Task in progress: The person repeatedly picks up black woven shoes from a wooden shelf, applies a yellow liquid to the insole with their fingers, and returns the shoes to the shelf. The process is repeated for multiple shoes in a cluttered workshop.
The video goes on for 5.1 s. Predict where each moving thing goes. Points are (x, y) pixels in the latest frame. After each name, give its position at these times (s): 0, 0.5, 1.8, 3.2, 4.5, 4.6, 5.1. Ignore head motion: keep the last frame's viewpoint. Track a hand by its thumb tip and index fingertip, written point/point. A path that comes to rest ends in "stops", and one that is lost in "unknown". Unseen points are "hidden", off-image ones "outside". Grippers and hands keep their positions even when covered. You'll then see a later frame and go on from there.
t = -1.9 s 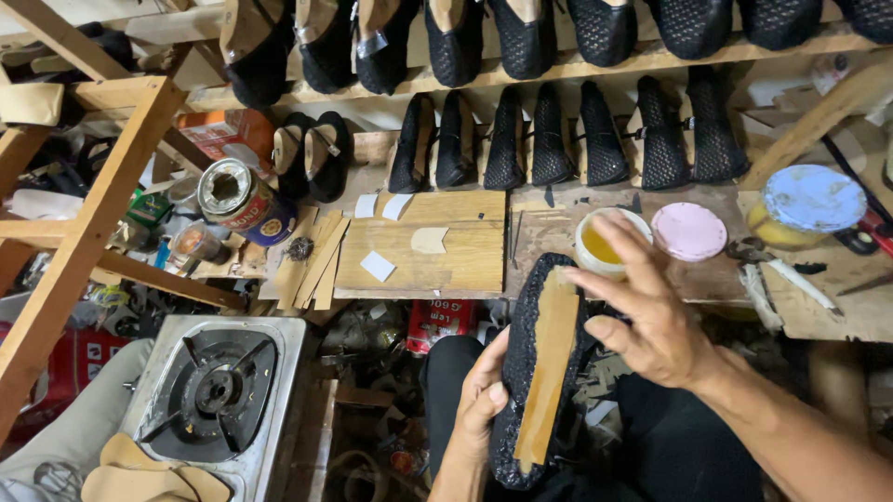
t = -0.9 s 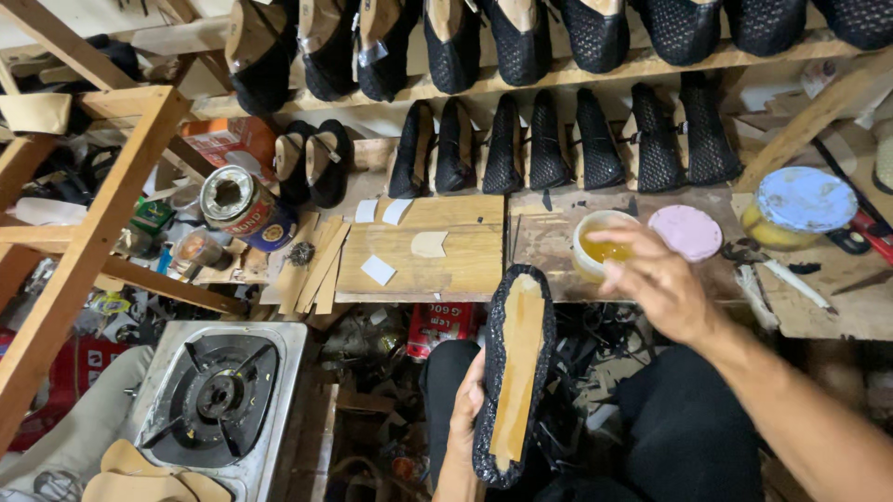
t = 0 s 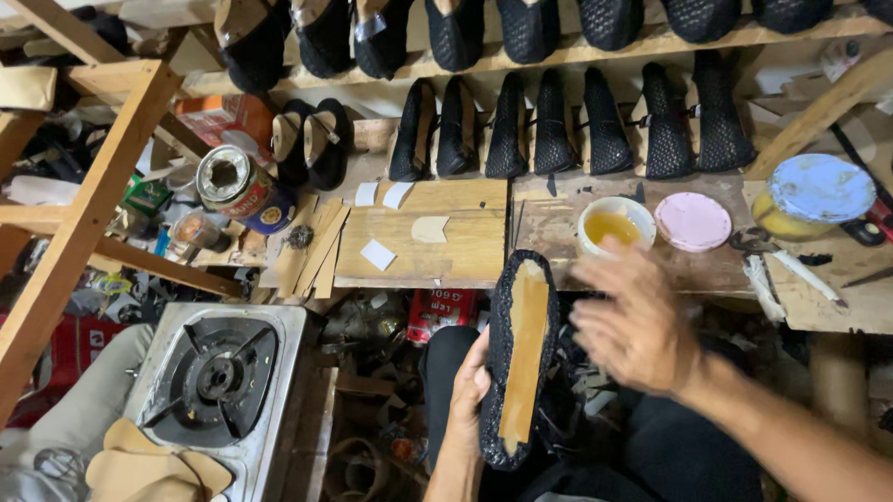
black woven shoe on a last: (520, 358) (519, 372) (516, 330) (548, 323) (355, 150) (354, 146) (363, 142)
left hand: (482, 371)/(503, 321) (479, 387)/(507, 331) (490, 344)/(497, 299) (462, 370)/(493, 351) (335, 184)/(345, 179) (333, 169)/(343, 166) (343, 156)/(350, 157)
right hand: (578, 334)/(581, 320) (607, 267)/(610, 269) (545, 406)/(525, 368) (613, 295)/(619, 222) (685, 239)/(687, 219) (682, 240)/(685, 220) (675, 243)/(687, 222)

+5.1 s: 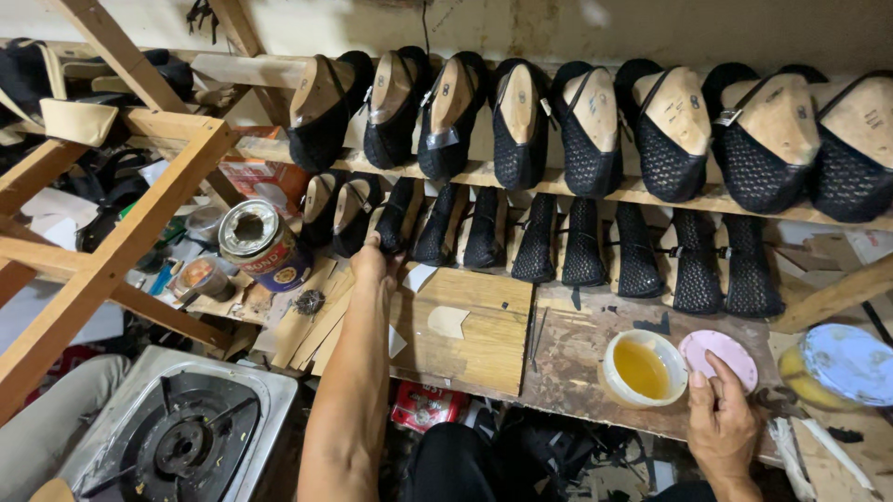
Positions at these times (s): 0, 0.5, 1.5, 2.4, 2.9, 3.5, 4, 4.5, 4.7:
black woven shoe on a last: (356, 212) (356, 212) (343, 219) (486, 489) (552, 461) (570, 470) (576, 474) (549, 489) (553, 489)
left hand: (373, 223)/(379, 224) (347, 228)/(322, 227) (322, 232)/(343, 236) (455, 493)/(474, 429) (515, 430)/(542, 397) (539, 434)/(556, 392) (545, 438)/(560, 399) (518, 442)/(536, 403) (525, 435)/(548, 400)
right hand: (697, 376)/(709, 355) (698, 378)/(706, 357) (708, 373)/(712, 363) (683, 378)/(689, 357) (613, 394)/(634, 351) outside/(573, 491) outside (612, 400)/(633, 362) (639, 385)/(647, 393)

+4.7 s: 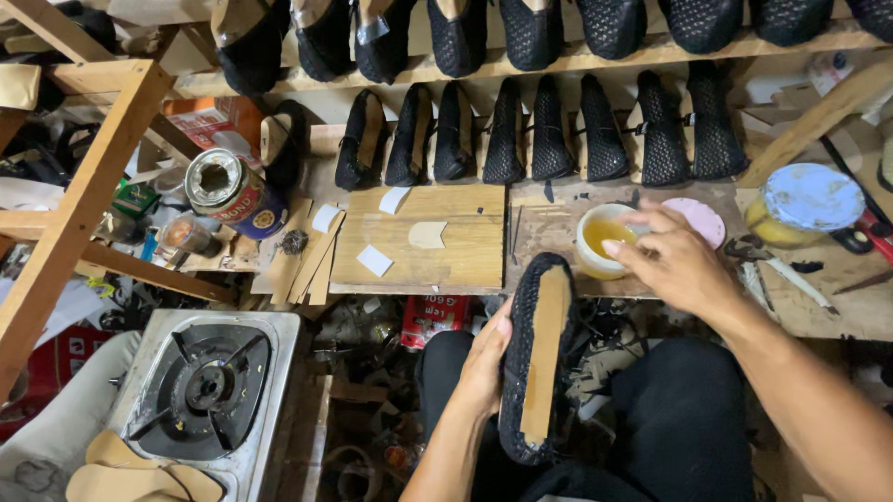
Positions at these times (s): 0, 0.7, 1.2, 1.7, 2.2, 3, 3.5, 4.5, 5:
black woven shoe on a last: (537, 357) (561, 356) (552, 360) (529, 356) (553, 371) (555, 376) (545, 366) (555, 369) (556, 367)
left hand: (507, 317)/(529, 288) (536, 315)/(559, 283) (525, 325)/(538, 288) (488, 305)/(513, 279) (524, 313)/(554, 284) (528, 323)/(555, 291) (513, 331)/(532, 289) (536, 346)/(543, 294) (536, 352)/(541, 293)
right hand: (611, 258)/(622, 267) (570, 399)/(547, 371) (588, 325)/(577, 309) (588, 264)/(606, 242) (574, 359)/(555, 314) (581, 321)/(568, 302) (602, 266)/(622, 257) (567, 335)/(555, 307) (573, 327)/(562, 295)

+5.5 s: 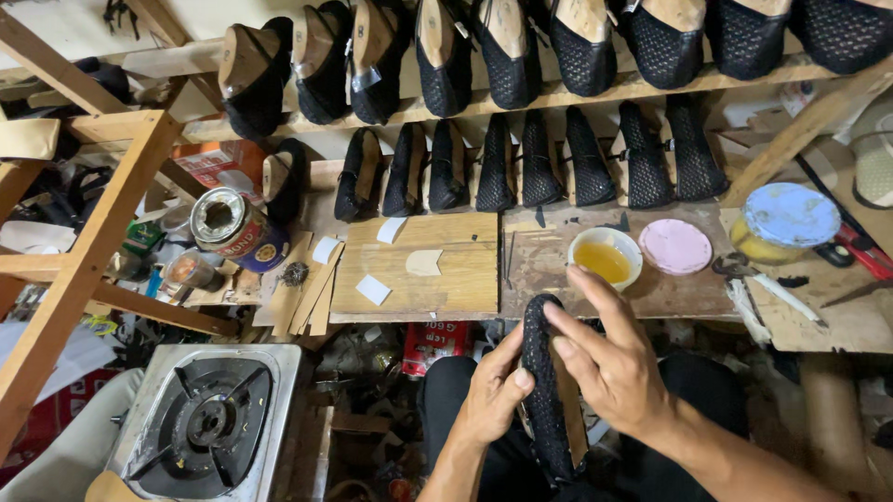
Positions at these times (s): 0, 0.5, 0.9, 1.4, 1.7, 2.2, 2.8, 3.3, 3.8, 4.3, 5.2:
black woven shoe on a last: (553, 390) (497, 336) (507, 373) (523, 340) (531, 328) (540, 334) (542, 340) (528, 344) (516, 354) (536, 353) (515, 369)
left hand: (525, 375)/(533, 316) (422, 333)/(463, 297) (442, 353)/(511, 323) (488, 340)/(501, 300) (502, 326)/(507, 287) (513, 327)/(517, 291) (518, 330)/(520, 295) (502, 344)/(500, 301) (493, 356)/(485, 312) (509, 342)/(505, 306) (490, 367)/(486, 323)
right hand: (562, 340)/(552, 308) (605, 367)/(579, 325) (596, 285)/(594, 261) (580, 290)/(596, 261) (603, 280)/(614, 286) (550, 431)/(527, 383) (561, 432)/(538, 405) (568, 370)/(557, 350) (594, 282)/(610, 271) (549, 414)/(533, 363) (582, 310)/(589, 287)

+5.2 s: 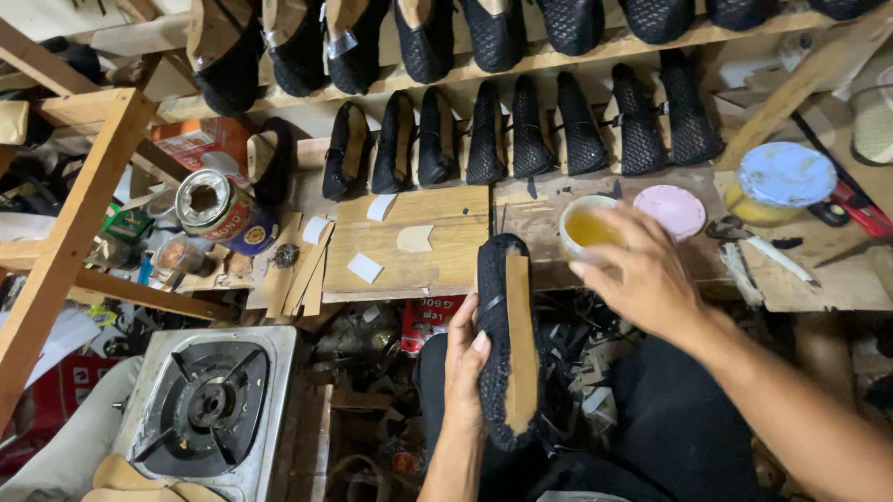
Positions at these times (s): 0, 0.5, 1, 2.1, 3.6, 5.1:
black woven shoe on a last: (509, 340) (515, 346) (539, 345) (520, 369) (516, 376) (528, 367)
left hand: (484, 338)/(480, 295) (487, 339)/(488, 298) (513, 344)/(511, 298) (491, 357)/(503, 317) (490, 366)/(503, 325) (496, 356)/(509, 316)
right hand: (575, 279)/(583, 256) (597, 254)/(606, 261) (554, 365)/(543, 310) (591, 275)/(596, 257) (576, 284)/(577, 266) (556, 317)/(542, 287)

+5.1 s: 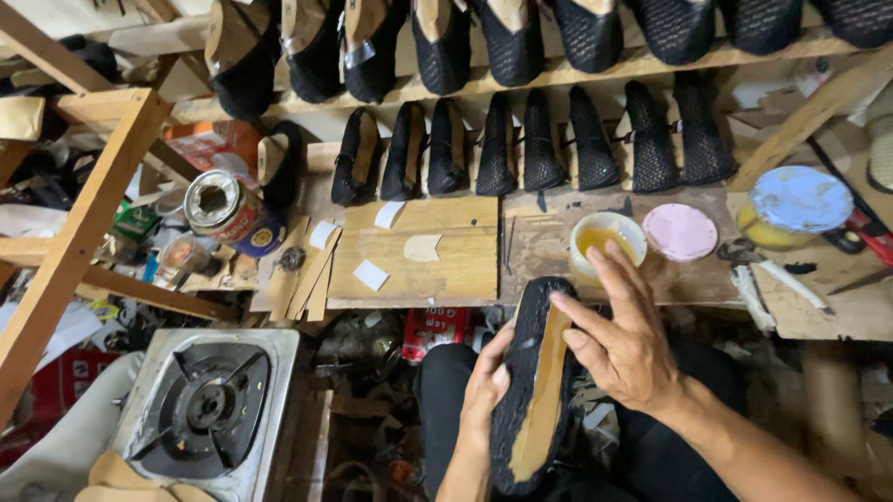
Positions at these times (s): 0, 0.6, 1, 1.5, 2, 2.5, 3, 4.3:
black woven shoe on a last: (533, 383) (538, 346) (521, 338) (541, 312) (564, 282) (540, 371) (507, 333) (529, 325)
left hand: (502, 371)/(516, 330) (509, 324)/(515, 290) (499, 324)/(493, 293) unknown
right hand: (565, 335)/(551, 303) (545, 427)/(527, 397) (609, 397)/(604, 358) unknown

